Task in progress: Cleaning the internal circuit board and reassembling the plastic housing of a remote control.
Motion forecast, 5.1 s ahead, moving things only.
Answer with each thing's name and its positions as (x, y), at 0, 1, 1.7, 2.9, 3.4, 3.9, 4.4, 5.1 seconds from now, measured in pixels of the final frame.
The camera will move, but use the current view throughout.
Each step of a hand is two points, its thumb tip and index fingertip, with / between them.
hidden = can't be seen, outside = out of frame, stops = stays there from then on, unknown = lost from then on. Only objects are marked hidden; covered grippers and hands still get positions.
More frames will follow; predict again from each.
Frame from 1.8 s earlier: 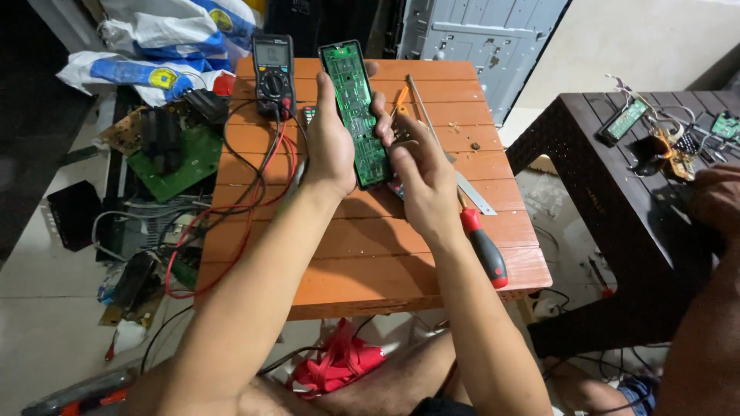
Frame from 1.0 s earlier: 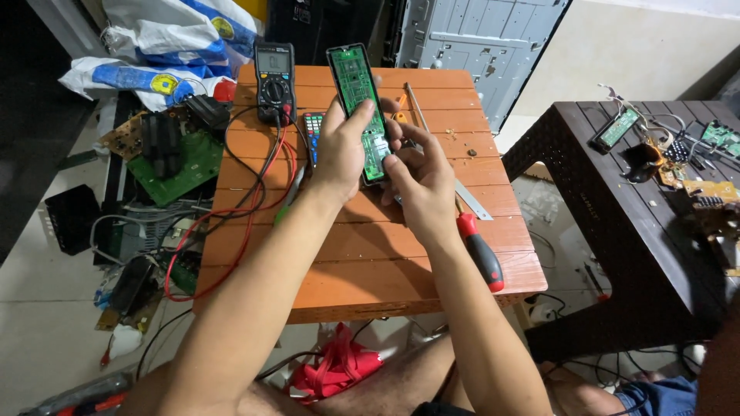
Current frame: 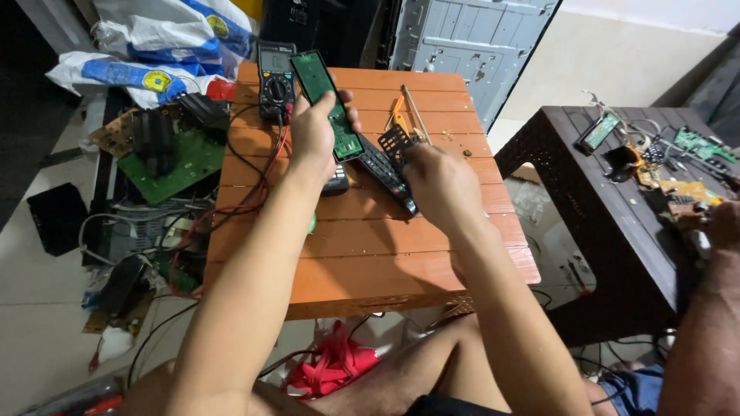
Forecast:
black remote body with green circuit board: (327, 106) (332, 112) (345, 247) (352, 252) (353, 201) (356, 209) (301, 138) (310, 147)
black remote front cover: (397, 148) (435, 163) (413, 241) (353, 248) (353, 201) (356, 209) (301, 138) (310, 147)
left hand: (327, 91)/(328, 85) (334, 99)/(335, 89) (342, 234)/(343, 221) (344, 220)/(366, 222) (350, 153)/(377, 186) (358, 162)/(375, 203) (249, 92)/(301, 101) (265, 90)/(290, 123)
right hand: (408, 169)/(407, 159) (442, 167)/(437, 144) (425, 222)/(404, 202) (378, 187)/(370, 165) (380, 133)/(373, 132) (385, 147)/(375, 167) (356, 169)/(349, 155) (339, 175)/(344, 155)

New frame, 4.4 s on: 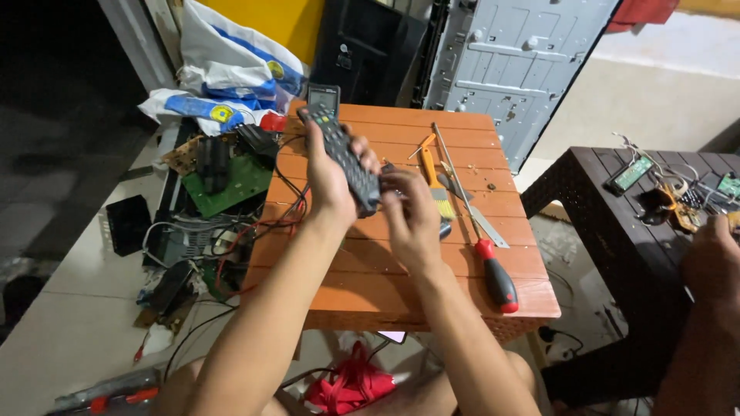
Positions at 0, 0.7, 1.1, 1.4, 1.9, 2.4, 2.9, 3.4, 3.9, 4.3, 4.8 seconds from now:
black remote body with green circuit board: (342, 159) (349, 167) (352, 178) (361, 156) (342, 189) (345, 163) (363, 167) (375, 178) (418, 156) (356, 147) (373, 150)
black remote front cover: (342, 159) (349, 167) hidden hidden hidden (345, 163) (363, 167) (375, 178) (364, 161) (356, 147) (373, 150)
orange-handled paintbrush: (435, 183) (435, 183) (435, 183) (435, 183) (435, 183) (435, 183) (435, 183) (435, 183) (435, 183) (435, 183) (478, 111)
left hand: (304, 119)/(345, 129) (316, 118)/(334, 147) (311, 124)/(339, 156) (327, 113)/(356, 113) (272, 135)/(310, 161) (289, 117)/(322, 132) (331, 121)/(358, 120) (277, 132)/(340, 109) (278, 128)/(319, 133) (335, 114)/(368, 119) (344, 113)/(393, 134)
right hand: (387, 188)/(383, 176) (373, 192)/(378, 176) (361, 200)/(365, 178) (398, 183)/(391, 178) (360, 204)/(352, 183) (372, 198)/(373, 179) (394, 184)/(378, 191) (412, 184)/(407, 197) (437, 190)/(441, 152) (438, 163)/(443, 165) (461, 107)/(471, 110)

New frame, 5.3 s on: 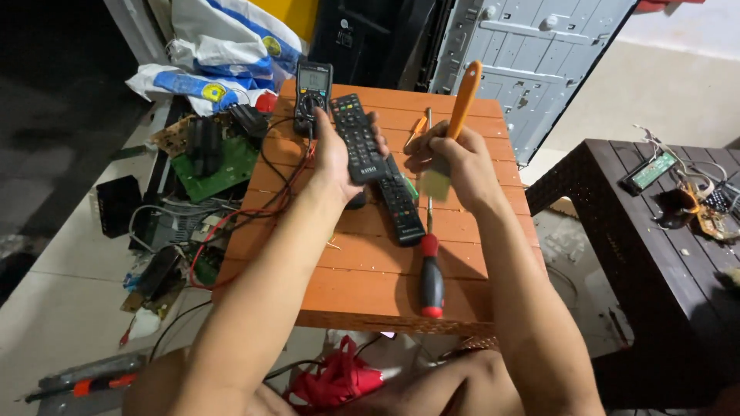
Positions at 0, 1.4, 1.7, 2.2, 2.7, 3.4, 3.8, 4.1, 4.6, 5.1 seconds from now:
black remote body with green circuit board: (358, 139) (362, 121) (347, 114) (384, 136) (392, 135) (385, 174) (389, 163) (388, 172) (375, 175) (380, 167)
black remote front cover: (358, 139) hidden hidden hidden hidden (385, 174) (389, 163) (388, 172) hidden hidden
orange-handled paintbrush: (453, 129) (438, 134) (440, 132) (432, 146) (440, 149) (437, 148) (412, 167) (459, 138) (451, 135) (453, 126)
left hand: (313, 106)/(372, 112) (409, 120)/(394, 118) (358, 104)/(358, 93) (373, 111)/(399, 140) (382, 114)/(410, 149) (378, 109)/(413, 152) (382, 110)/(408, 132) (386, 109)/(408, 164) (384, 114)/(394, 156) (382, 121)/(385, 153)
right hand: (431, 141)/(423, 141) (418, 139)/(417, 151) (430, 129)/(417, 149) (407, 150)/(403, 162) (406, 152)/(402, 139) (411, 140)/(412, 125) (389, 185)/(384, 180) (434, 127)/(437, 109) (421, 134)/(427, 113) (426, 134)/(430, 122)

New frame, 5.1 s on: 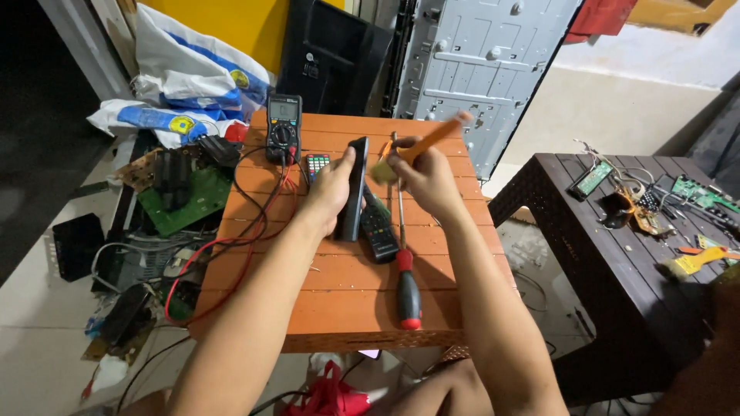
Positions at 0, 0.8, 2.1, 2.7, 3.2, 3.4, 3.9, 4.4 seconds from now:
orange-handled paintbrush: (416, 149) (396, 175) (375, 180) (375, 180) (375, 180) (375, 180) (375, 180) (368, 172)
small gray metal piece: hidden hidden (398, 133) hidden hidden hidden (405, 169) hidden
left hand: (352, 148)/(357, 176) (351, 141)/(363, 169) (354, 150)/(363, 171) (374, 164)/(369, 168) (370, 163)/(367, 168) (370, 163)/(366, 168) (353, 150)/(354, 161) (342, 142)/(335, 159)
right hand: (393, 157)/(395, 147) (384, 174)/(396, 185) (406, 142)/(401, 139) (385, 174)/(387, 185) (382, 184)/(384, 190) (380, 186)/(384, 196) (409, 164)/(414, 175) (382, 189)/(380, 166)

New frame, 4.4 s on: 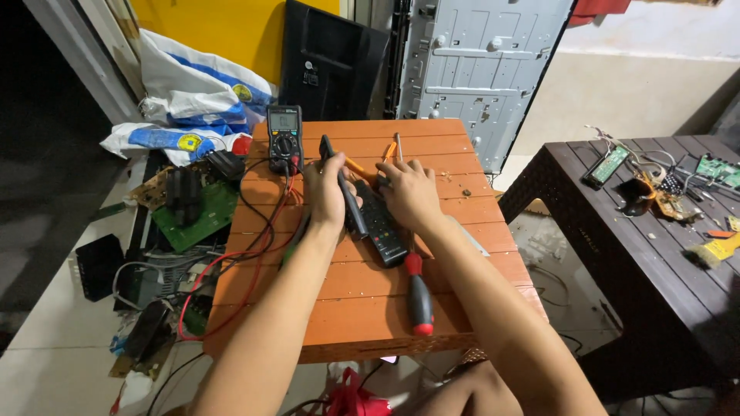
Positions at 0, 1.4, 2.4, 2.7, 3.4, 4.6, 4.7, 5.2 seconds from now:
black remote body with green circuit board: (343, 187) (367, 210) (349, 188) (354, 197) (372, 193) (380, 194) stops
orange-handled paintbrush: (368, 176) (415, 165) (408, 188) (408, 188) (408, 188) hidden hidden hidden
long silver cutter blade: (472, 239) hidden (465, 219) (485, 209) (413, 154) (405, 162) stops
left hand: (337, 148)/(331, 166) (357, 156)/(388, 171) (323, 152)/(348, 162) (340, 160)/(364, 163) (384, 191)/(374, 173) (380, 184)/(383, 172) stops
right hand: (383, 192)/(379, 169) (388, 168)/(400, 153) (471, 226)/(495, 202) (492, 210)/(499, 204) (419, 160)/(422, 141) (402, 171)/(407, 145) stops

